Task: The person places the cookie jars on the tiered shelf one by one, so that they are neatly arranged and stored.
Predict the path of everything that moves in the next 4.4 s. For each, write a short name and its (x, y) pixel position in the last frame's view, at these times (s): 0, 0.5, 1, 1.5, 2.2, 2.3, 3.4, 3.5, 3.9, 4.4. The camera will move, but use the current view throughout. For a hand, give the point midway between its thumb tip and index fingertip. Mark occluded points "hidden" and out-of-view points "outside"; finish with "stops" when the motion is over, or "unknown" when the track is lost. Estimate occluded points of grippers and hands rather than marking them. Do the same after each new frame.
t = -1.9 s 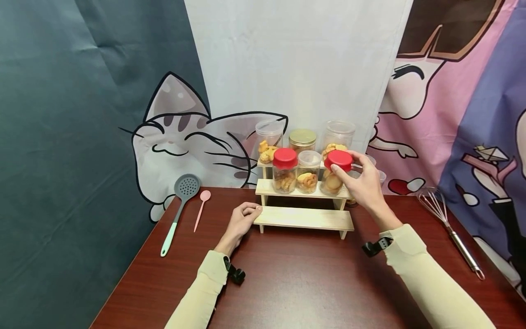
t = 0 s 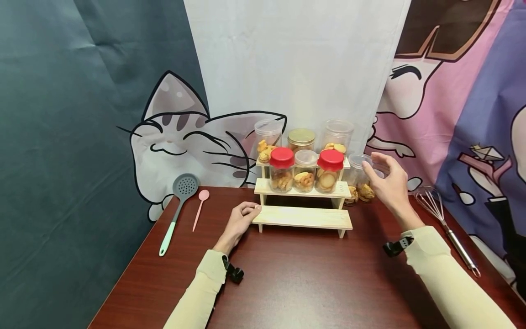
tall clear cookie jar: (355, 179) (355, 179) (356, 178) (357, 179) (370, 186) (372, 185) (343, 190) (336, 192) (312, 194) (295, 193)
right hand: (368, 158) (372, 160) (364, 162) (365, 165) (380, 170) (382, 168) (354, 172) (346, 173) (320, 175) (300, 177)

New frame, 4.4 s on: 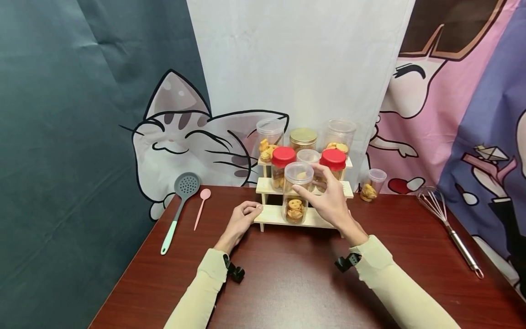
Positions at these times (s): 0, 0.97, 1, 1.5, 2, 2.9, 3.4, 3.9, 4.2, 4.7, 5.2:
small clear cookie jar: (373, 185) (373, 185) (373, 185) (373, 185) (373, 185) (374, 183) (375, 184) (374, 188) (375, 188) (371, 194) (346, 203)
right hand: (302, 177) (303, 185) (304, 185) (345, 175) (378, 171) (378, 175) (378, 176) (378, 179) (377, 179) (371, 184) (343, 193)

